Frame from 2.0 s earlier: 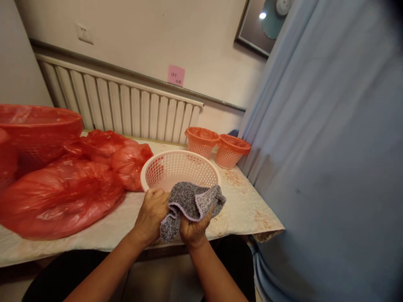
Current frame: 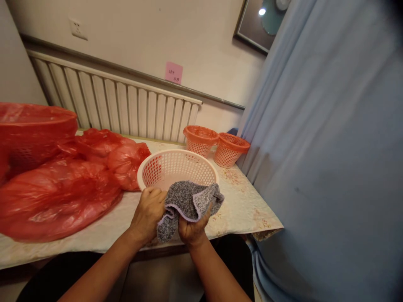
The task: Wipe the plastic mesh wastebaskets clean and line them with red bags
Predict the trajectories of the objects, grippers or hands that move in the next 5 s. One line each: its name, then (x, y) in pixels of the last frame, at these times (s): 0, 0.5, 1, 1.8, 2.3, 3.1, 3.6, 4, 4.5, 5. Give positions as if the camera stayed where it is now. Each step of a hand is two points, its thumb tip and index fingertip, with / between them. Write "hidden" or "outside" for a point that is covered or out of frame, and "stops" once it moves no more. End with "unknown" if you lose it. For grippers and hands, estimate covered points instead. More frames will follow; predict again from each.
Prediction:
pale pink mesh wastebasket: (177, 179) (177, 183) (177, 186) (177, 187) (177, 187) (177, 179) (177, 187) (177, 180) (176, 187) (177, 188)
gray cloth with purple trim: (189, 204) (201, 199) (215, 192) (209, 193) (210, 193) (187, 201) (201, 199) (190, 201) (216, 190) (213, 181)
right hand: (177, 212)/(195, 194) (195, 206)/(201, 194) (217, 191)/(219, 180) (214, 194)/(213, 183) (214, 195)/(214, 184) (176, 210)/(178, 196) (201, 201)/(202, 190) (184, 211)/(187, 197) (214, 191)/(215, 183) (216, 175)/(215, 171)

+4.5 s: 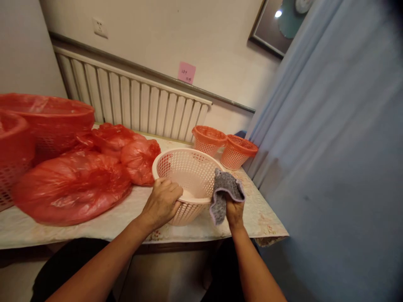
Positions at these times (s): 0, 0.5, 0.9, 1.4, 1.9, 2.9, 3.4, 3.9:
pale pink mesh wastebasket: (188, 185) (188, 185) (202, 189) (202, 196) (209, 199) (188, 188) (208, 223) (203, 221)
gray cloth with purple trim: (225, 191) (222, 182) (226, 168) (193, 158) (174, 167) (195, 183) (204, 189) (203, 191)
left hand: (178, 196)/(179, 201) (181, 197)/(180, 202) (199, 214)/(197, 220) (205, 229)/(199, 227) (201, 242)/(191, 227) (171, 177)/(169, 186) (186, 210)/(187, 208) (163, 195)/(166, 200)
right hand: (224, 192)/(224, 184) (225, 176)/(224, 172) (228, 165)/(224, 161) (196, 159)/(187, 159) (173, 182)/(164, 184) unknown

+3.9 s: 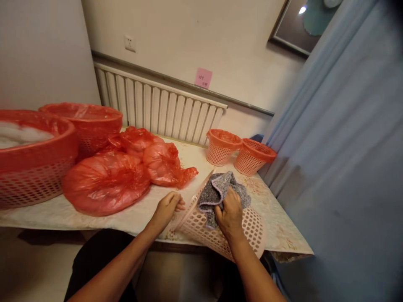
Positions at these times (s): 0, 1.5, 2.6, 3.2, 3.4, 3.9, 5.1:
pale pink mesh wastebasket: (219, 224) (222, 212) (223, 210) (227, 218) (223, 219) (210, 209) (205, 206)
gray cloth with purple trim: (220, 194) (222, 192) (223, 191) (223, 192) (220, 192) (205, 190) (203, 200)
left hand: (180, 195)/(183, 200) (173, 167)/(173, 169) (174, 177)/(178, 178) (210, 209)/(213, 201) (204, 208)/(205, 205) (190, 221)/(193, 203) (191, 221)/(198, 212)
right hand: (219, 201)/(215, 193) (219, 200)/(218, 188) (218, 199)/(218, 188) (217, 201)/(216, 193) (215, 200)/(213, 190) (195, 202)/(191, 195) (192, 208)/(189, 212)

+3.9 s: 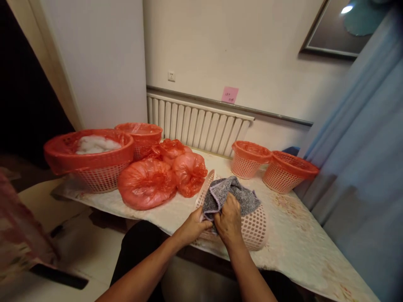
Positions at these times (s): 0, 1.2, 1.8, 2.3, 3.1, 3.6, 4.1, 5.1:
pale pink mesh wastebasket: (233, 216) (228, 213) (225, 210) (226, 208) (229, 214) (227, 212) (229, 210) (227, 215)
gray cloth with purple trim: (229, 197) (226, 206) hidden hidden (240, 203) (262, 209) (233, 222) (252, 206)
left hand: (213, 225)/(216, 209) (214, 225)/(221, 218) (209, 236)/(220, 225) (214, 235)/(222, 229) (228, 223)/(229, 209) (223, 227)/(227, 215) (221, 229)/(229, 222) (224, 232)/(229, 218)
right hand: (219, 207)/(215, 200) (215, 212)/(212, 216) unknown

